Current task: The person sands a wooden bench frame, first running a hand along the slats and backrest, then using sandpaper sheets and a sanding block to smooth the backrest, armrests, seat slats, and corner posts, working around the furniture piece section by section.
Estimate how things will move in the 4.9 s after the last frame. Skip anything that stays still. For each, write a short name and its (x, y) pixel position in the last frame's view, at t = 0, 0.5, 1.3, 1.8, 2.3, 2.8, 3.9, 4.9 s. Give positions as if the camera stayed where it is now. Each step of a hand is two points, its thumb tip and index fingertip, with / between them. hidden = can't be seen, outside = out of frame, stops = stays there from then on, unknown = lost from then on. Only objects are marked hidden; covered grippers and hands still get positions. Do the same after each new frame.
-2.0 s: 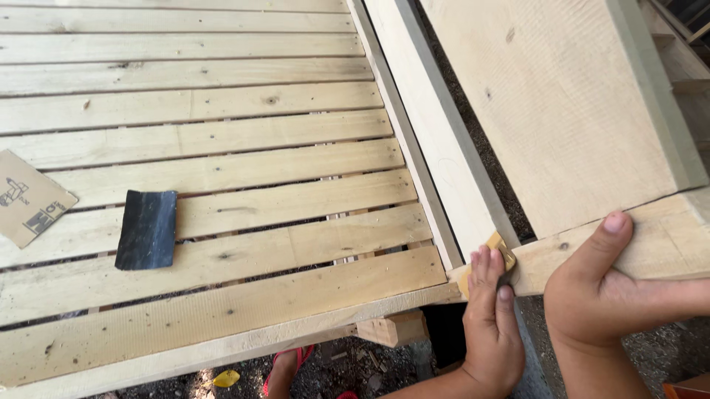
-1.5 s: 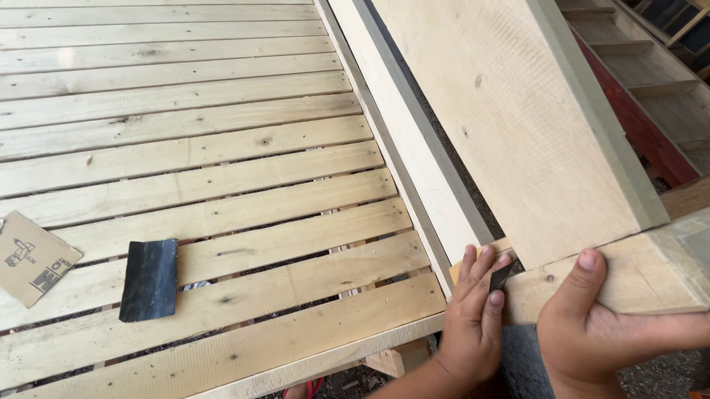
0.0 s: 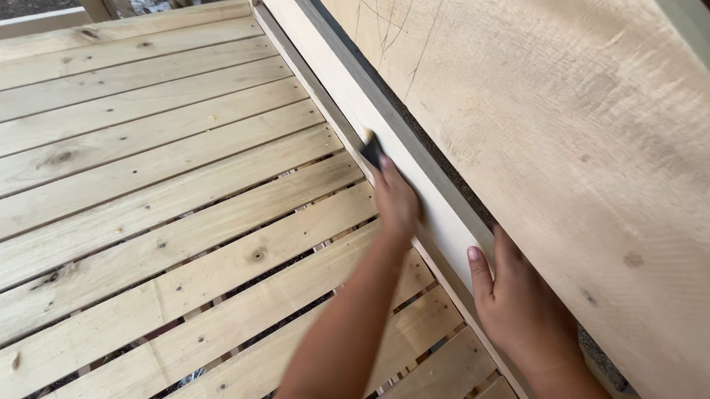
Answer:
folded sandpaper, black with yellow backing: (373, 150) (426, 227) (372, 130) (505, 289) (338, 70) (344, 131) (362, 121) (394, 272)
left hand: (386, 161)/(386, 155) (444, 243)/(433, 220) (384, 150)/(360, 135) (528, 314)/(501, 267) (355, 89)/(343, 80) (400, 135)/(414, 121) (405, 141)/(401, 141) (439, 297)/(450, 275)
right hand: (472, 250)/(500, 230) (479, 247)/(493, 220) (515, 295)/(532, 316) (521, 312)/(529, 282) (503, 315)/(539, 270) (504, 314)/(538, 282) (496, 317)/(530, 324) outside

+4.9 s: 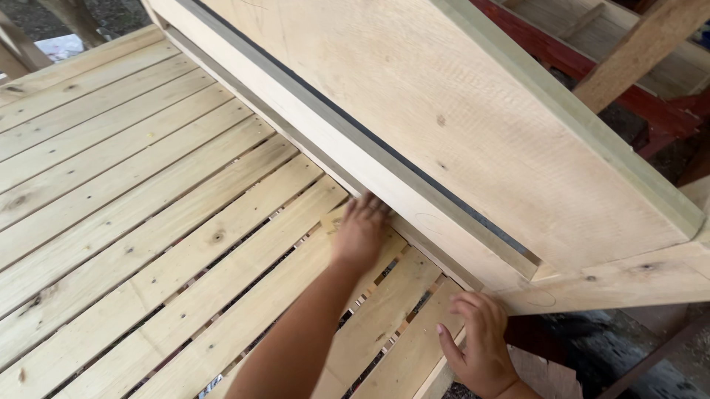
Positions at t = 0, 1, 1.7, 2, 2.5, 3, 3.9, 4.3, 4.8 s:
folded sandpaper, black with yellow backing: (342, 217) (403, 246) (363, 222) (399, 254) (466, 288) (455, 260) (480, 266) (475, 261) (338, 265)
left hand: (383, 226)/(389, 207) (427, 276)/(438, 268) (393, 244)/(396, 232) (441, 263)/(440, 253) (474, 276)/(466, 275) (467, 266)/(469, 272) (490, 273)/(474, 258) (479, 264)/(472, 252) (365, 227)/(357, 209)
right hand: (439, 327)/(449, 302) (445, 327)/(461, 315) (478, 338)/(495, 325) (495, 340)/(513, 327) (528, 354)/(541, 336) (532, 359)/(538, 337) (562, 328)/(565, 301) (566, 324)/(570, 297) (527, 338)/(524, 319)

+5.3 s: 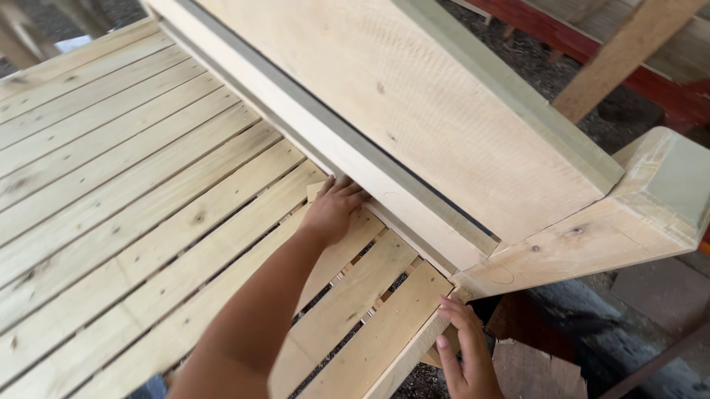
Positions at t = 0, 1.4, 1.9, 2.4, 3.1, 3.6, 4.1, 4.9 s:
folded sandpaper, black with yellow backing: (322, 192) (388, 237) (386, 236) hidden hidden (349, 223) (417, 245) (477, 257)
left hand: (372, 214)/(381, 195) (397, 247)/(404, 232) (394, 243)/(397, 227) (392, 228)/(393, 207) (408, 246)/(412, 232) (359, 249)/(346, 191) (437, 248)/(385, 216) (496, 242)/(455, 205)
right hand: (441, 335)/(440, 313) (414, 334)/(437, 315) (415, 333)/(438, 312) (416, 335)/(439, 315) (415, 334)/(440, 313) (432, 329)/(460, 313) (600, 258)/(576, 214) (643, 210)/(549, 172)

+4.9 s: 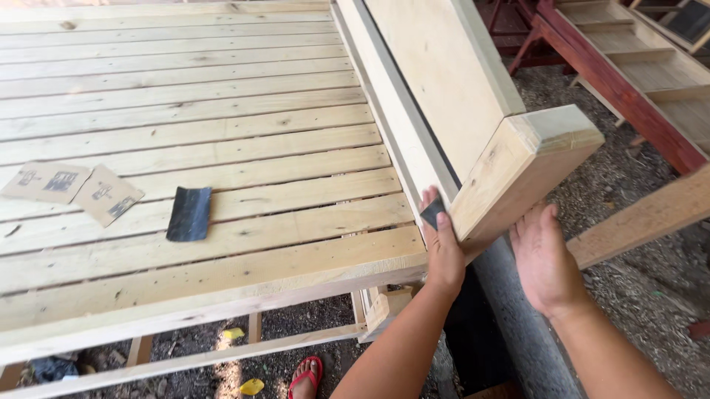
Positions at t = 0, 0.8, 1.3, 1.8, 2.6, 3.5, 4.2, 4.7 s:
folded sandpaper, black with yellow backing: (433, 212) (483, 140) (485, 143) (500, 179) (476, 319) (587, 160) (537, 187) (568, 126)
left hand: (448, 199)/(438, 171) (488, 167)/(477, 124) (489, 167)/(478, 129) (502, 193)/(492, 151) (462, 300)/(462, 307) (514, 88)/(500, 97) (512, 87)/(492, 101) (514, 96)/(483, 116)
right hand: (556, 203)/(519, 174) (548, 208)/(509, 180) (549, 208)/(510, 184) (564, 208)/(513, 186) (446, 358)/(463, 318) (477, 188)/(556, 191) (499, 200)/(563, 180) (524, 145)/(575, 116)

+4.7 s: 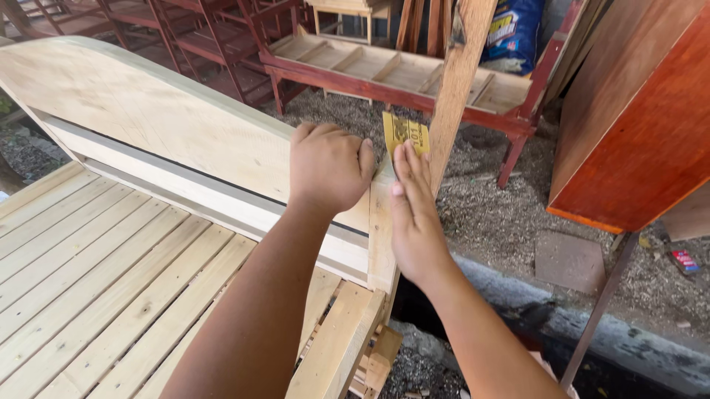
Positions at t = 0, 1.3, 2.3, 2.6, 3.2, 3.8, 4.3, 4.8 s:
folded sandpaper, black with yellow backing: (406, 139) (413, 226) (423, 186) (408, 254) (412, 235) (414, 222) (419, 198) (413, 225)
left hand: (366, 142)/(354, 164) (365, 141)/(356, 161) (335, 318)/(323, 291) (335, 318)/(322, 290) stops
right hand: (398, 164)/(402, 130) (410, 245)/(413, 219) (407, 248)/(413, 220) (406, 265)/(393, 257) (407, 254)/(411, 235) (414, 241)/(407, 226) (419, 219)/(418, 196) (406, 262)/(390, 254)

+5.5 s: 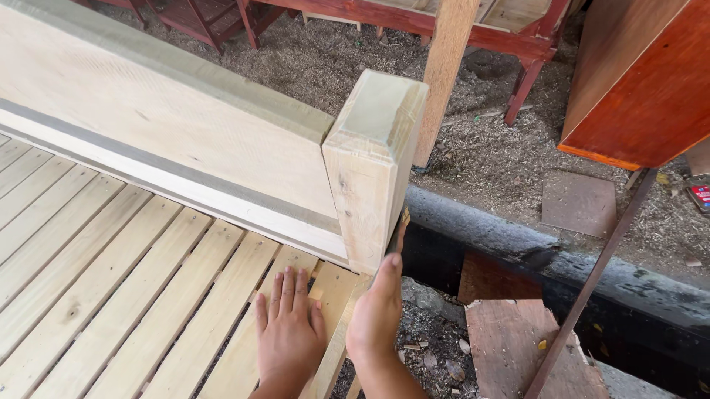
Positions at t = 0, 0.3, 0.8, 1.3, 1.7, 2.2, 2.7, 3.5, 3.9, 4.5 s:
folded sandpaper, black with yellow backing: (401, 227) (399, 233) (397, 243) (394, 253) (440, 79) (374, 231) (408, 181) hidden hidden hidden
left hand: (315, 303)/(298, 269) (316, 303)/(298, 266) (316, 302)/(299, 266) (318, 300)/(300, 265) (320, 297)/(302, 264) (319, 297)/(302, 263) (314, 294)/(301, 265) (339, 291)/(326, 271) (340, 281)/(327, 263) (344, 274)/(331, 258)
right hand: (394, 264)/(391, 238) (393, 255)/(374, 251) (396, 242)/(387, 230) (390, 266)/(393, 240) (395, 196)/(434, 122) (375, 261)/(360, 232) (402, 238)/(412, 175) (394, 202)/(367, 197) (400, 160)/(362, 166) (392, 161)/(364, 165)

